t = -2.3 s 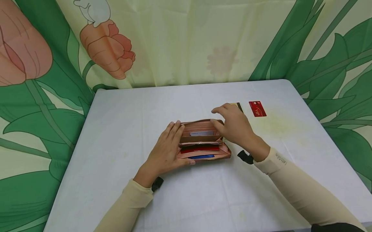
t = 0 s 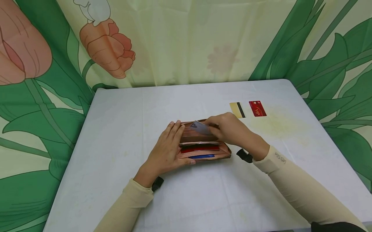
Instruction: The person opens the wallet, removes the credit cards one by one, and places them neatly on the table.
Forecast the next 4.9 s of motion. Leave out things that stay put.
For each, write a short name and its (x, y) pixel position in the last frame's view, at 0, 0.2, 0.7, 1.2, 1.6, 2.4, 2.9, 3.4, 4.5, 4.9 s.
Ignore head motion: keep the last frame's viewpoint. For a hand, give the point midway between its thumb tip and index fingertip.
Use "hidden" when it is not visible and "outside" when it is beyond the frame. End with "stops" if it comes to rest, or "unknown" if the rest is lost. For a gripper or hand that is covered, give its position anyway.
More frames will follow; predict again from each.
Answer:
silver card: (201, 128) (205, 125) (223, 115) (242, 109) (248, 113) (247, 126) (248, 128) stops
right hand: (207, 127) (214, 123) (232, 113) (252, 108) (256, 113) (253, 123) (253, 127) (254, 128) (251, 123) (233, 129)

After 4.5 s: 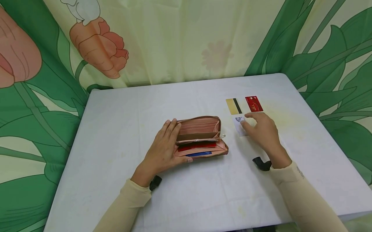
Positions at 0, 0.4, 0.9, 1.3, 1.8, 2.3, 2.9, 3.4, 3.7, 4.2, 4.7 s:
red VIP card: (205, 145) (205, 145) (205, 145) (205, 145) (195, 147) (196, 147) (195, 145) (199, 143) (207, 136) (230, 125) (250, 118)
right hand: (247, 119) (229, 126) (207, 149) (209, 150) (206, 150) (208, 149) (205, 143) (209, 142) (218, 134) (239, 122) (260, 113)

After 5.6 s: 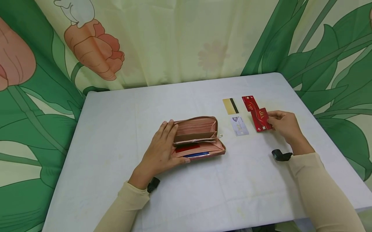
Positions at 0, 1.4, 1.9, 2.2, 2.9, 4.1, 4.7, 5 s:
right hand: (270, 115) (268, 120) (269, 120) (269, 118) (256, 116) (202, 150) (198, 147) (199, 146)

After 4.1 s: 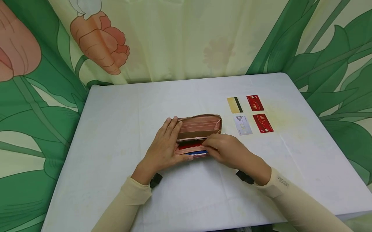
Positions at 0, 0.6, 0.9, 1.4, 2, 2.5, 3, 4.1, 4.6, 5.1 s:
red VIP card: (190, 146) (188, 146) (188, 146) (188, 143) (189, 141) (200, 139) (216, 136) (258, 139) (256, 146) (255, 149)
right hand: (206, 148) (202, 145) (202, 144) (201, 143) (202, 144) (212, 140) (230, 137) (270, 141) (267, 148) (266, 151)

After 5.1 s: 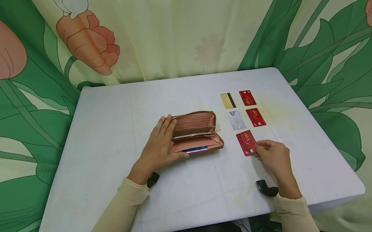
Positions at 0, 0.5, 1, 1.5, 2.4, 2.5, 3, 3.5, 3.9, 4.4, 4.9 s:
blue VIP card: (195, 150) (195, 150) (195, 150) (195, 150) (195, 150) (195, 150) (195, 150) (190, 149) (189, 147) (189, 140) (188, 142)
right hand: (259, 145) (260, 146) (261, 147) (259, 145) (210, 142) (207, 144) (201, 148) (201, 152) (199, 148) (197, 139) (198, 139)

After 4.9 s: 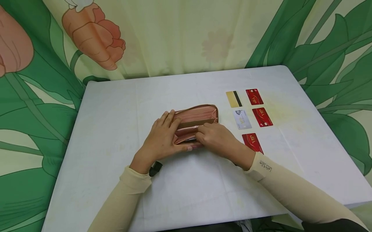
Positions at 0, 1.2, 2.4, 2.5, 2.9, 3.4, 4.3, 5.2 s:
blue VIP card: (191, 140) (205, 133) (257, 123) (263, 124) (273, 128) (276, 134) (273, 140) (271, 141)
right hand: (201, 138) (213, 131) (270, 120) (274, 120) (285, 125) (287, 131) (285, 138) (277, 129)

